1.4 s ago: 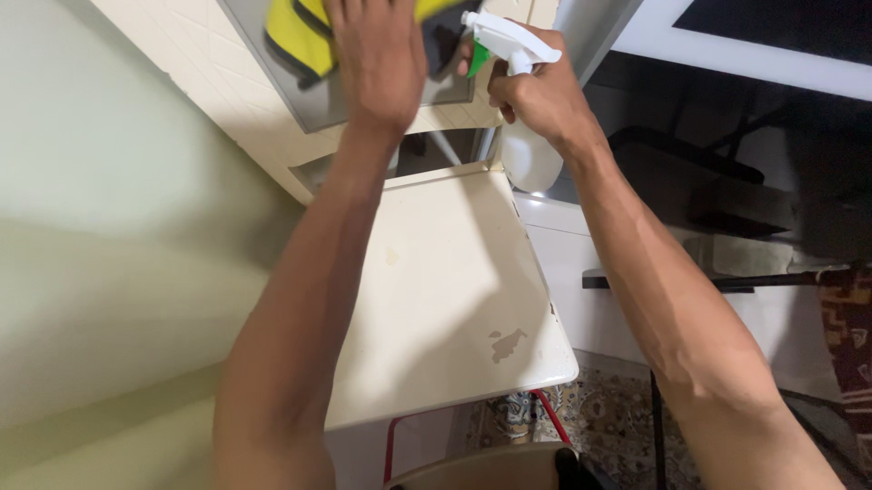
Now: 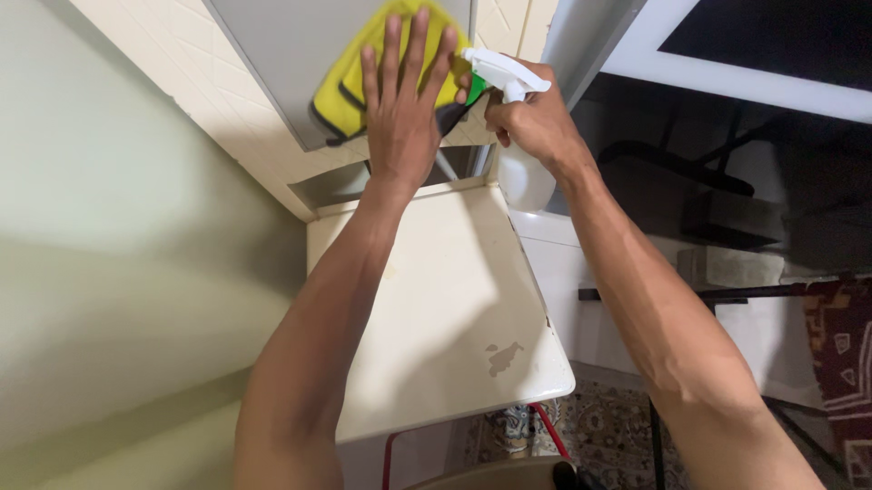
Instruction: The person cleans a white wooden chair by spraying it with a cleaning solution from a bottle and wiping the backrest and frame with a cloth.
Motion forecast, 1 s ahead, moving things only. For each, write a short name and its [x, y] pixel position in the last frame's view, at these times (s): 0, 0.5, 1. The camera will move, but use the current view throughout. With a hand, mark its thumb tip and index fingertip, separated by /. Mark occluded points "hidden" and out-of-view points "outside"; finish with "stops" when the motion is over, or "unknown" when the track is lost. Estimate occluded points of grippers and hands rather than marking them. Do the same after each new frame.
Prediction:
yellow and gray cleaning cloth: [388, 75] [382, 54] [375, 32]
white spray bottle with green trigger: [520, 133] [576, 56] [562, 77]
right hand: [493, 114]/[465, 86] [528, 20]/[526, 31] [532, 43]/[519, 38]

